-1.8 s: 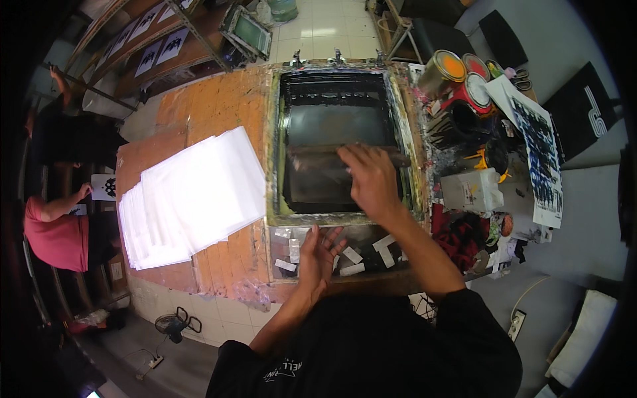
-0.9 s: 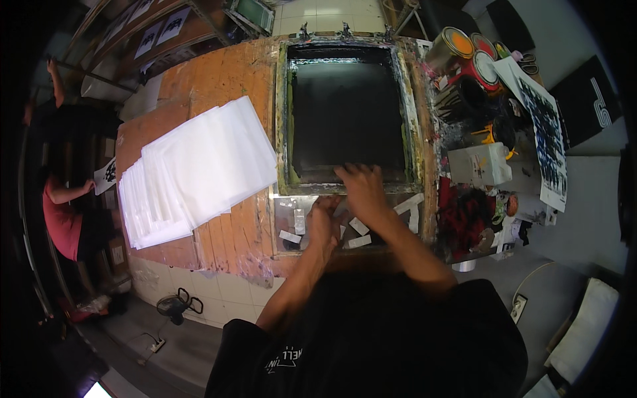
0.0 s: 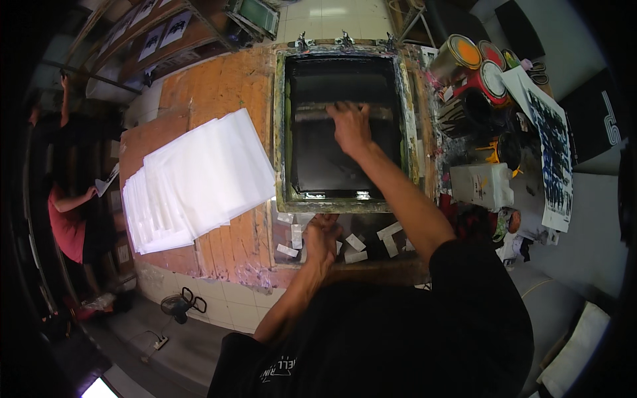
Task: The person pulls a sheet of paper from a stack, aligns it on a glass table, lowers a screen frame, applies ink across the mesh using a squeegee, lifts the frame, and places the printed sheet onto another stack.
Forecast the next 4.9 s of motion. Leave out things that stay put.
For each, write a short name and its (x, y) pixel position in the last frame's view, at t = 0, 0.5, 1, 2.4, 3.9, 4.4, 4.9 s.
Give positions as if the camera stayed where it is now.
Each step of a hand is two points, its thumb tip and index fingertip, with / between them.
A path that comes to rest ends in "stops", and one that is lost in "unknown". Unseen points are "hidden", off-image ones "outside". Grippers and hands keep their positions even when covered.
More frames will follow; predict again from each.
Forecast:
wooden squeegee: (343, 112) (345, 166) hidden hidden hidden hidden hidden
screen printing frame: (343, 129) (345, 130) (329, 77) (318, 45) (330, 36) (326, 37) (317, 32)
white paper sheet: hidden hidden (338, 146) (115, 124) stops
white paper sheet: hidden hidden hidden hidden (219, 170) (275, 154) (345, 132)
left hand: (327, 221)/(327, 208) (326, 222)/(322, 214) (289, 144)/(280, 153) (351, 173)/(322, 147) (258, 178)/(258, 179) (303, 163)/(290, 147) (383, 159)/(376, 135)
right hand: (342, 125)/(329, 107) (357, 175)/(340, 156) (387, 19)/outside outside outside outside outside

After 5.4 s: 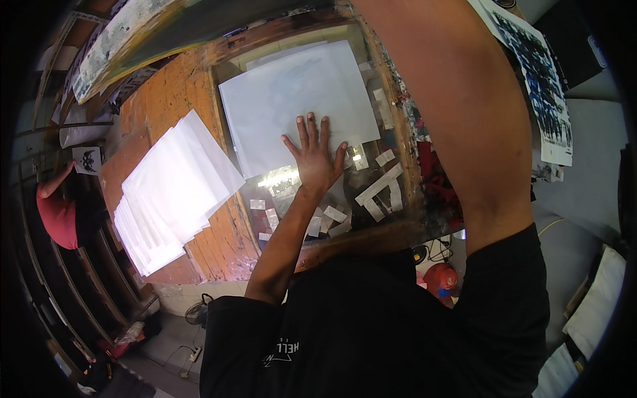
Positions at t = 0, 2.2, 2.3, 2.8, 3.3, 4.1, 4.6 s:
wooden squeegee: hidden (312, 154) (303, 127) (289, 86) (232, 60) hidden hidden
screen printing frame: (194, 30) (299, 101) (297, 101) (294, 100) (284, 87) outside outside
white paper sheet: (299, 107) hidden hidden hidden hidden (247, 109) (143, 183)
left hand: (344, 144)/(325, 119) (299, 197)/(298, 182) (300, 199)/(298, 186) (298, 199)/(293, 192) (231, 165)/(246, 151) (191, 145)/(192, 156) (166, 179)/(158, 182)
right hand: outside (315, 169)/(297, 154) (307, 142)/(289, 127) (297, 96)/(278, 85) (280, 83)/(232, 53) unknown

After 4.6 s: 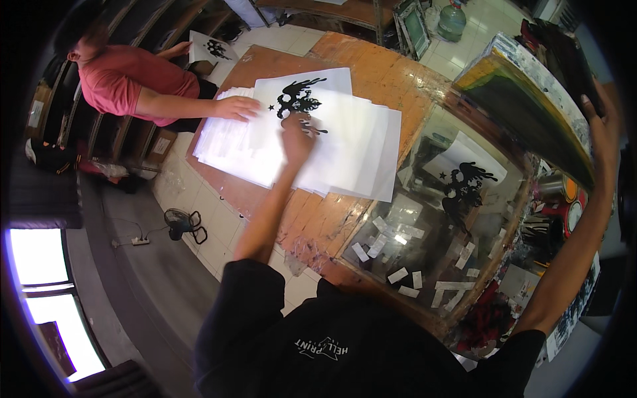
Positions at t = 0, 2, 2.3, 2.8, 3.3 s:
wooden squeegee: hidden hidden hidden (487, 163) (463, 196)
screen printing frame: (527, 109) (526, 115) (529, 115) (464, 185) (464, 186)
white paper sheet: (301, 104) (287, 4) stops
white paper sheet: (360, 151) (457, 191) (467, 194) hidden hidden
left hand: (320, 125)/(309, 119) (460, 238)/(467, 215) (468, 235)/(474, 210) (412, 236)/(411, 241) (414, 244)/(413, 243)
right hand: (586, 95)/(591, 77) (576, 91)/(574, 79) (575, 105)/(569, 87) (487, 172)/(484, 153) (457, 212)/(458, 185)

